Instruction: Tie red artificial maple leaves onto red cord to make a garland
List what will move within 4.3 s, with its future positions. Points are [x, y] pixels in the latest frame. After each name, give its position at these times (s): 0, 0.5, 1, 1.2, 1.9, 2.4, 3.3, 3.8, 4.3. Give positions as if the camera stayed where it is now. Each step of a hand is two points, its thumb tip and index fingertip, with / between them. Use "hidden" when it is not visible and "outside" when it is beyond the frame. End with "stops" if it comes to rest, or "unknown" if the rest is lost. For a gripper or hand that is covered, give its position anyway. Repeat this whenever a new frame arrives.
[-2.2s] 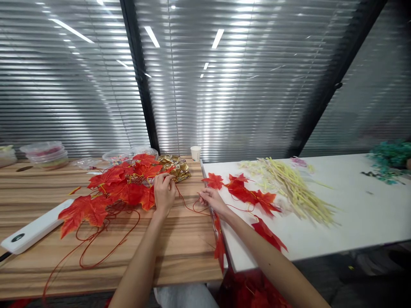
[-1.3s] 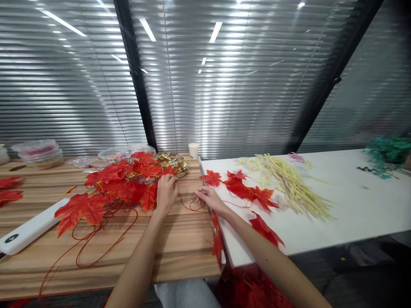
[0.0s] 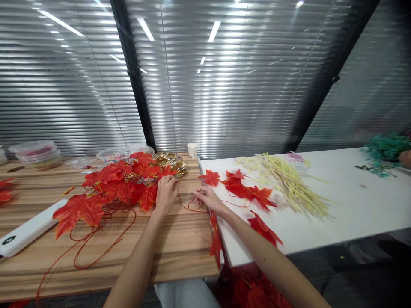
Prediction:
left hand: [176, 184]/[180, 183] [176, 183]/[180, 183] [176, 183]/[181, 183] [177, 184]/[181, 184] [177, 185]/[182, 185] [179, 186]/[183, 186] [181, 189]/[185, 189] [183, 190]/[187, 191] [183, 191]/[187, 192]

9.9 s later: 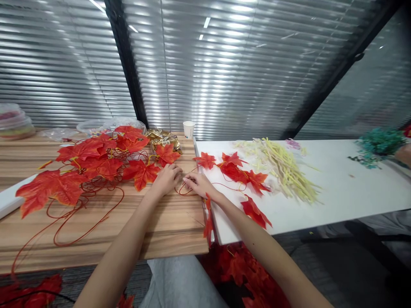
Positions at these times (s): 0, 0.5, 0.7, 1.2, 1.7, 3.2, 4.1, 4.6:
red two-leaf maple sprig: [150, 168] [150, 168] [150, 168] [151, 168] [158, 175] [161, 174] [157, 175] [154, 187]
left hand: [181, 175]/[183, 175] [181, 175]/[184, 175] [181, 175]/[184, 175] [176, 169]/[181, 169] [185, 170]/[190, 170] [180, 171]/[190, 163] [181, 166]/[180, 164] [184, 167]/[186, 168]
right hand: [184, 179]/[184, 183] [185, 180]/[183, 183] [185, 180]/[184, 184] [185, 177]/[185, 181] [189, 173]/[188, 174] [185, 176]/[184, 175] [187, 177]/[182, 168] [186, 174]/[185, 171]

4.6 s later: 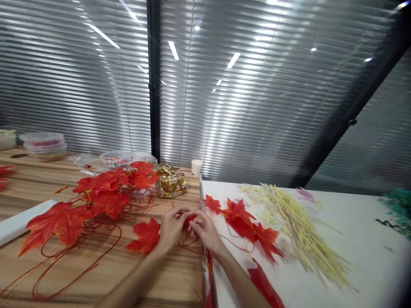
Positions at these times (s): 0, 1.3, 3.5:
red two-leaf maple sprig: [155, 232] [167, 223] [195, 234]
left hand: [189, 212]/[191, 212] [194, 217]/[196, 217] [198, 213]/[197, 206]
right hand: [189, 221]/[190, 216] [191, 219]/[189, 218] [205, 210]/[205, 203]

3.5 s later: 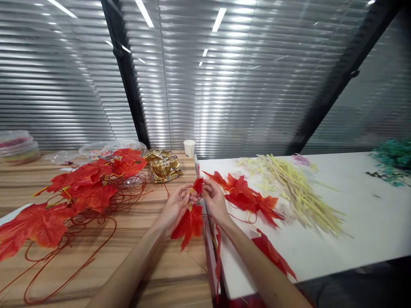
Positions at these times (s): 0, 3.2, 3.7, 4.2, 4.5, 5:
red two-leaf maple sprig: [191, 215] [178, 214] [178, 212] [192, 211] [198, 213] [200, 214]
right hand: [200, 189]/[200, 183] [196, 198]/[198, 192] [195, 197]/[198, 193] [198, 195]/[202, 192] [196, 196]/[201, 194] [193, 197]/[197, 195]

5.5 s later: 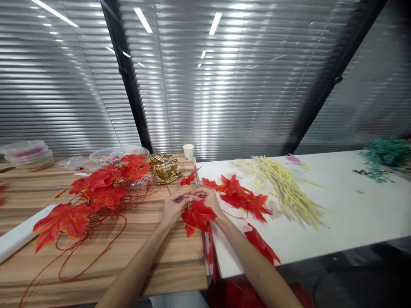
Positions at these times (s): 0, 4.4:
red cord garland with maple leaves: [233, 198] [240, 294]
left hand: [192, 199]/[191, 193] [171, 241]/[185, 236]
right hand: [191, 198]/[192, 195] [202, 196]/[197, 191]

